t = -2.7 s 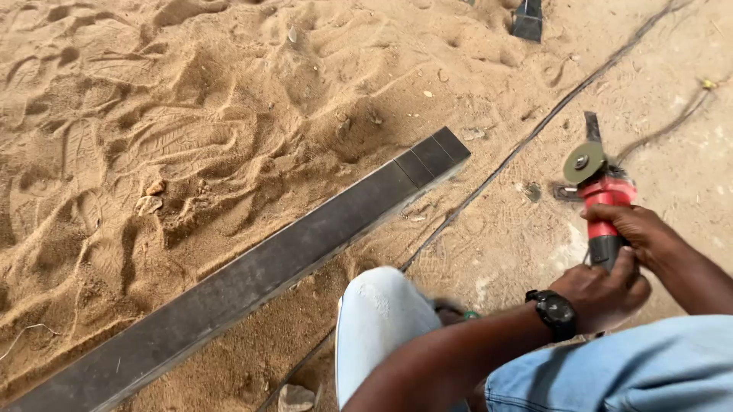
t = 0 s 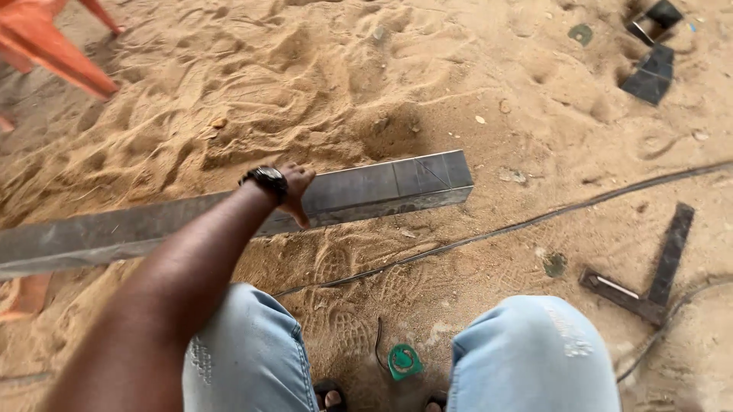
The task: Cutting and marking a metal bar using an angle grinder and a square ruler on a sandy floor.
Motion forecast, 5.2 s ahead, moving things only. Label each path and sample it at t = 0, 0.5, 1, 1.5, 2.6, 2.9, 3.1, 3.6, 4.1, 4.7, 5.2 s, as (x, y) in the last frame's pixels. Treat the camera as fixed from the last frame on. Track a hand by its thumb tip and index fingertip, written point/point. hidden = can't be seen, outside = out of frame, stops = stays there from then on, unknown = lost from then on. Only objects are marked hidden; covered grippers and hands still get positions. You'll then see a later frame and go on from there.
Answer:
long grey square metal tube: (246, 215) (283, 211) (291, 206) (285, 208) (284, 218) (285, 219) (285, 213) (272, 218) (290, 200) (272, 211) (272, 211)
dark L-shaped square ruler: (662, 280) (662, 280) (662, 280) (662, 280) (662, 280) (662, 280) (662, 280) (662, 280) (662, 280) (657, 252) (624, 210)
thin white marking stick: (619, 287) (619, 287) (619, 287) (619, 287) (619, 287) (619, 287) (619, 287) (619, 287) (619, 287) (603, 279) (639, 261)
left hand: (305, 230)/(310, 174) (329, 233)/(329, 169) (331, 229)/(330, 170) (324, 219)/(328, 173) (339, 199)/(328, 196) (337, 196)/(329, 193) (336, 192)/(326, 177) (328, 196)/(315, 172) (331, 182)/(313, 165) (326, 188)/(303, 177) (459, 206)/(456, 207)

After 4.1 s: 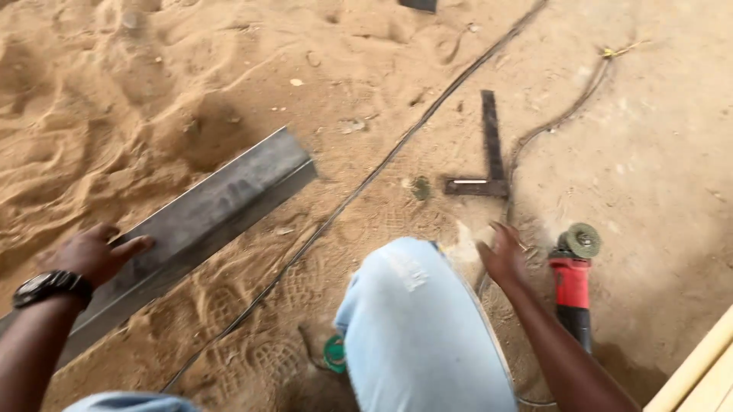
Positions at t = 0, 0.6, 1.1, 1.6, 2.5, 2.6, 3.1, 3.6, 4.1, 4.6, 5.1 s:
long grey square metal tube: (114, 286) (77, 302) stops
dark L-shaped square ruler: (495, 160) (477, 164) (440, 153) (244, 198) (226, 195) (220, 192) (236, 202) (256, 118) (221, 172) (276, 198) (259, 178)
thin white marking stick: (470, 181) (451, 196) (461, 184) hidden hidden hidden hidden hidden hidden hidden hidden
left hand: (150, 244)/(116, 234) (144, 258)/(107, 258) (292, 214)/(295, 210) (283, 226)/(294, 202) (231, 268)/(235, 254) (231, 264)/(235, 250) (247, 266)/(246, 248) (280, 184)/(256, 153) (250, 229)/(237, 214) (290, 261)/(284, 240) (267, 265)/(259, 246)
right hand: (480, 244)/(493, 222) (459, 212)/(457, 192) (440, 171)/(441, 142) (329, 186)/(309, 170) (431, 263)/(438, 260) (439, 265)/(443, 262) (467, 194)/(465, 197) (349, 17)/(340, 13) (260, 210)/(254, 222) (292, 231)/(287, 234) (279, 217)/(274, 221)

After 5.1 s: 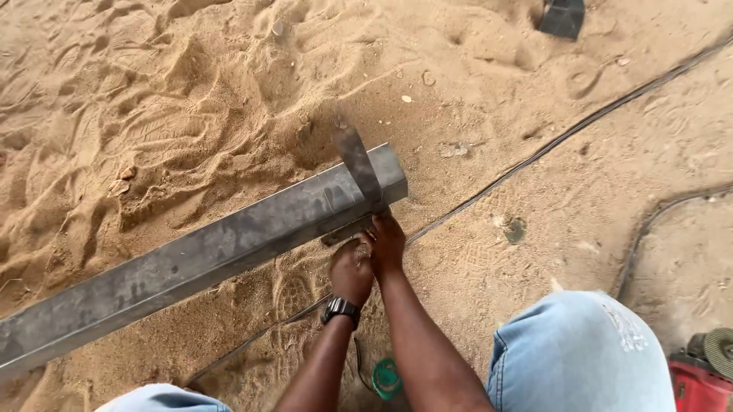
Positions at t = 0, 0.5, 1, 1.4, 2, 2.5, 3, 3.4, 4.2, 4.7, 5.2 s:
dark L-shaped square ruler: (365, 181) (362, 181) (353, 181) (354, 178) (346, 180) (349, 180) (350, 179) (350, 179) (352, 178) (356, 177) (358, 172)
left hand: (358, 262)/(355, 242) (321, 231)/(310, 226) (322, 228)/(313, 219) stops
right hand: (378, 219)/(373, 221) (362, 209)/(359, 201) (361, 206)/(359, 202) (362, 204)/(361, 202) (360, 202)/(359, 200) (362, 202)/(361, 200) (365, 201)/(362, 198) (364, 202)/(362, 198) (365, 202)/(362, 198) (399, 209)/(400, 204) (395, 201)/(398, 203)

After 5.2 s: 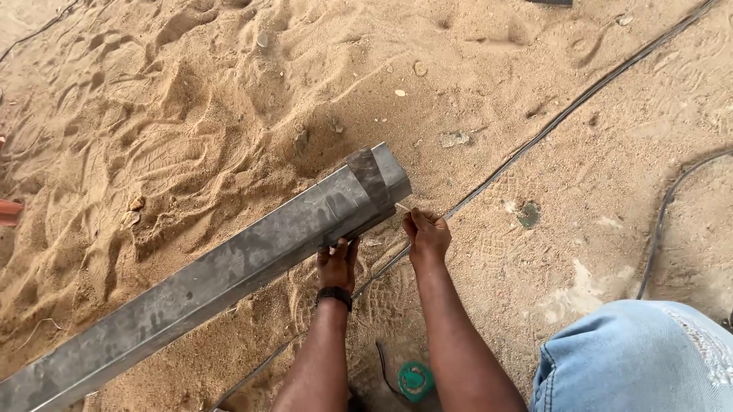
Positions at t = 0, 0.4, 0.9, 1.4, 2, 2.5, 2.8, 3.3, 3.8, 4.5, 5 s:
dark L-shaped square ruler: (372, 183) (371, 184) (371, 185) (375, 185) (378, 185) (379, 185) (379, 181) (383, 183) (379, 183) (380, 184) (390, 189)
thin white marking stick: (404, 208) (420, 203) (398, 211) (401, 209) (399, 201) (398, 190) (396, 187) (405, 202) (404, 211) (402, 206) (402, 184)
right hand: (415, 210)/(418, 212) (415, 202)/(428, 196) (396, 216)/(400, 211) (401, 212)/(401, 206) (401, 207)/(403, 203) (399, 194)/(401, 191) (404, 191)/(404, 190) (406, 202)/(407, 205) (405, 212)/(405, 210) (402, 210)/(402, 206) (402, 189)/(403, 189)

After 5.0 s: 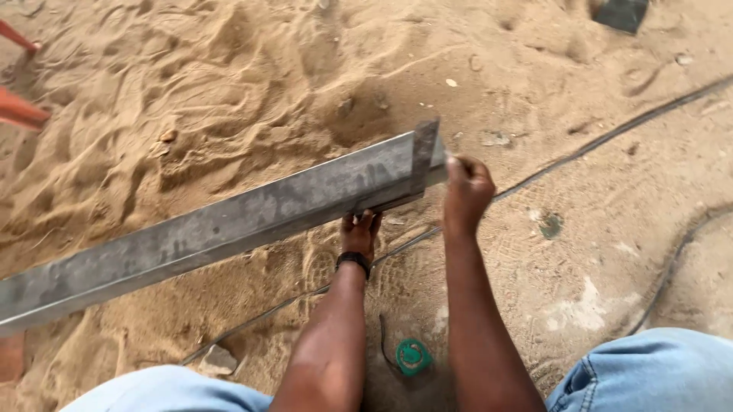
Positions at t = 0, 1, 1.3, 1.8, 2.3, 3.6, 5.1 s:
dark L-shaped square ruler: (421, 164) (385, 177) (383, 178) (384, 179) (388, 182) (389, 186) (383, 183)
thin white marking stick: (449, 156) (537, 115) (524, 119) (510, 119) (426, 203) (404, 207) (396, 190)
left hand: (368, 211)/(362, 206) (348, 218)/(338, 214) (347, 220)/(339, 216) (347, 221)/(340, 219) (346, 224)/(338, 218) stops
right hand: (447, 160)/(448, 161) (538, 119)/(539, 114) (529, 128)/(530, 121) (514, 123)/(515, 120) (430, 207)/(433, 204) (408, 210)/(407, 207) (400, 192)/(401, 191)

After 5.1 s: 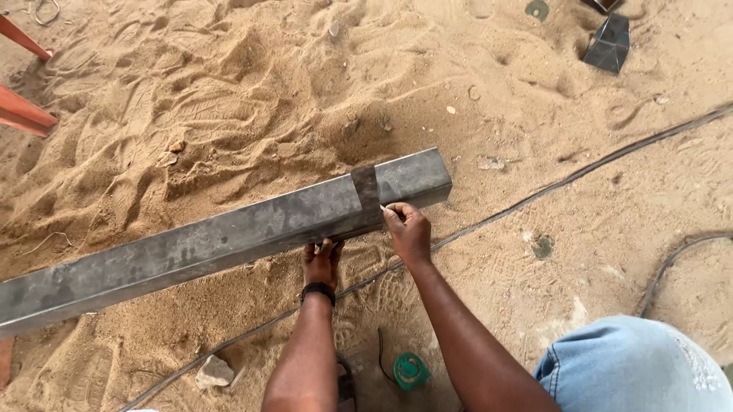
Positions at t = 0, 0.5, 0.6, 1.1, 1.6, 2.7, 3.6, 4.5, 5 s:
dark L-shaped square ruler: (370, 201) (368, 200) (367, 200) (390, 195) stops
thin white marking stick: (384, 208) hidden hidden hidden hidden (404, 200) (408, 216) (401, 214) (416, 183)
left hand: (329, 241)/(321, 236) (326, 239)/(318, 232) (327, 240)/(320, 233) (344, 234)/(338, 231) stops
right hand: (388, 211)/(388, 210) (398, 241)/(398, 252) (405, 246)/(405, 254) (415, 247)/(415, 247) (419, 246)/(420, 246) (409, 202)/(410, 199) (409, 220)/(411, 219) (404, 215)/(403, 214) (419, 192)/(418, 190)

